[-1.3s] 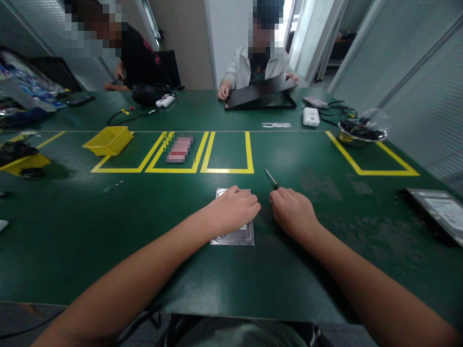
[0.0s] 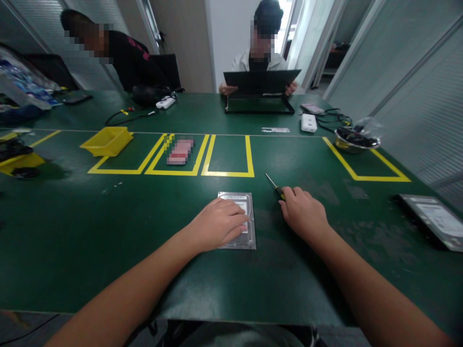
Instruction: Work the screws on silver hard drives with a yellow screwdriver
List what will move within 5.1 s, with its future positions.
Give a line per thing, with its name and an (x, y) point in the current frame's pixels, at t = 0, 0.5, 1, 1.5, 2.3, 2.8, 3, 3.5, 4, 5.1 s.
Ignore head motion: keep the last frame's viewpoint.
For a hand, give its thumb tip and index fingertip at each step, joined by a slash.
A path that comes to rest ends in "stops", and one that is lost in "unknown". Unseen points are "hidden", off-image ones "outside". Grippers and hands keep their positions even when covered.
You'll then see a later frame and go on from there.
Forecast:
yellow and black screwdriver: (277, 189) (278, 189) (282, 186) (299, 190) (284, 204) (283, 205) (281, 206) (265, 209) (263, 204) (263, 199)
right hand: (282, 202)/(284, 194) (285, 200)/(288, 195) (289, 192)/(292, 185) (325, 177)/(316, 176) (301, 191)/(296, 188) (295, 198)/(292, 190) (292, 202)/(286, 191) (271, 213)/(269, 198) (265, 197)/(263, 193) (265, 191)/(266, 189)

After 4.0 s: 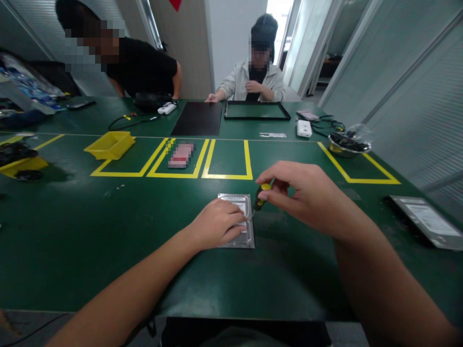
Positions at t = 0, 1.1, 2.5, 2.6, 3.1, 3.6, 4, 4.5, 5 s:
right hand: (262, 193)/(260, 189) (263, 188)/(263, 186) (268, 188)/(260, 189) (270, 189)/(260, 190) (278, 186)/(264, 194) (274, 188)/(261, 192) (260, 187)/(267, 184) (264, 188)/(264, 189) (279, 188)/(255, 190)

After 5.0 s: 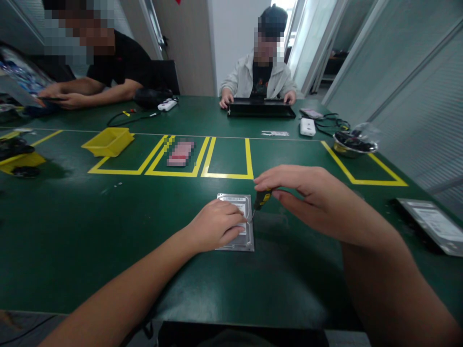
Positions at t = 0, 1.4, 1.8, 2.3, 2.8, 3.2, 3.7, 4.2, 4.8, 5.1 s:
right hand: (282, 192)/(256, 193) (277, 193)/(255, 189) (268, 196)/(263, 189) (259, 185)/(276, 185) (271, 188)/(266, 189) (285, 195)/(258, 196) (279, 193)/(255, 190) (259, 194)/(266, 189) (258, 188)/(281, 192) (260, 184)/(274, 191)

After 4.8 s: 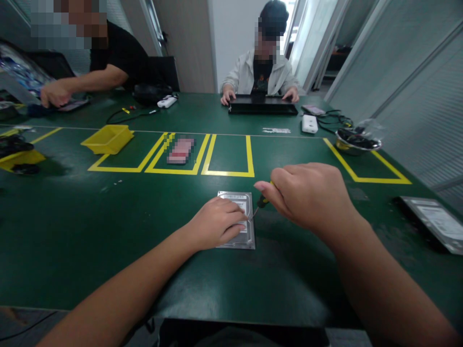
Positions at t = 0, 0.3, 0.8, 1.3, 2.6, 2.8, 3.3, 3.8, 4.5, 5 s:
yellow and black screwdriver: (263, 200) (262, 199) (261, 200) (258, 201) (259, 203) (258, 202) (258, 202) (256, 202) (256, 201) (274, 191)
right hand: (259, 185)/(282, 190) (261, 182)/(276, 188) (269, 189)/(261, 189) (282, 194)/(258, 196) (260, 193)/(271, 190) (264, 193)/(268, 190) (280, 194)/(257, 191) (268, 197)/(258, 191) (258, 191)/(266, 186) (269, 191)/(282, 183)

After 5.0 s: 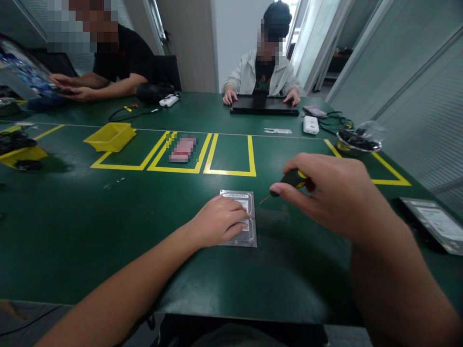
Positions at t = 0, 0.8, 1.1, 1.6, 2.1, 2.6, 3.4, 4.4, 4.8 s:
yellow and black screwdriver: (283, 186) (271, 184) (277, 193) (282, 192) (284, 193) stops
small silver screw: (118, 180) (118, 180) (118, 180) (118, 180) (118, 180) (118, 180) (116, 180) (142, 172) (154, 168)
left hand: (246, 226)/(249, 219) (246, 229)/(249, 221) (246, 228)/(250, 221) (248, 228)/(250, 221) (248, 224)/(249, 220) (225, 210)/(227, 206) (118, 186)/(112, 181) (109, 173)/(107, 183) (153, 168)/(150, 176)
right hand: (275, 188)/(288, 180) (268, 185)/(278, 184) (276, 196)/(283, 196) (284, 194)/(289, 194) (285, 199)/(286, 196) (265, 215)/(265, 203) (244, 258)/(235, 235) (238, 251)/(231, 234) (238, 249)/(231, 233)

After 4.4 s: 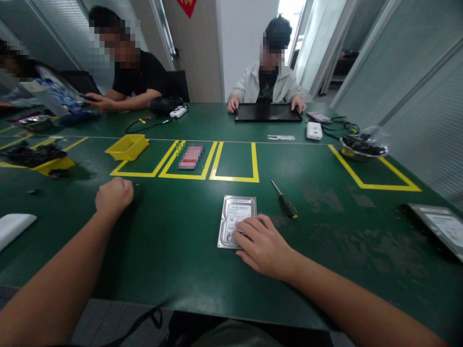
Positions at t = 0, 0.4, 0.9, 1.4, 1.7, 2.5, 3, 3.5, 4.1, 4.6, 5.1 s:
silver hard drive: (238, 222) (237, 220) (239, 217) stops
small silver screw: (155, 180) (166, 176) (220, 189) (225, 195) (222, 197) (223, 204) (220, 208) (223, 208) (223, 214) (222, 227) (220, 234)
left hand: (128, 181)/(126, 190) (165, 177)/(162, 184) (222, 190)/(221, 189) (228, 195)/(228, 195) (224, 199)/(222, 201) (222, 205)/(225, 203) (220, 208)/(223, 206) (223, 205)/(224, 207) (225, 213)/(224, 214) (224, 227)/(224, 229) (222, 233)/(223, 234)
right hand: (239, 252)/(233, 237) (239, 251)/(233, 236) (241, 244)/(235, 231) (241, 238)/(236, 226) (240, 238)/(234, 224) (238, 239)/(232, 222) stops

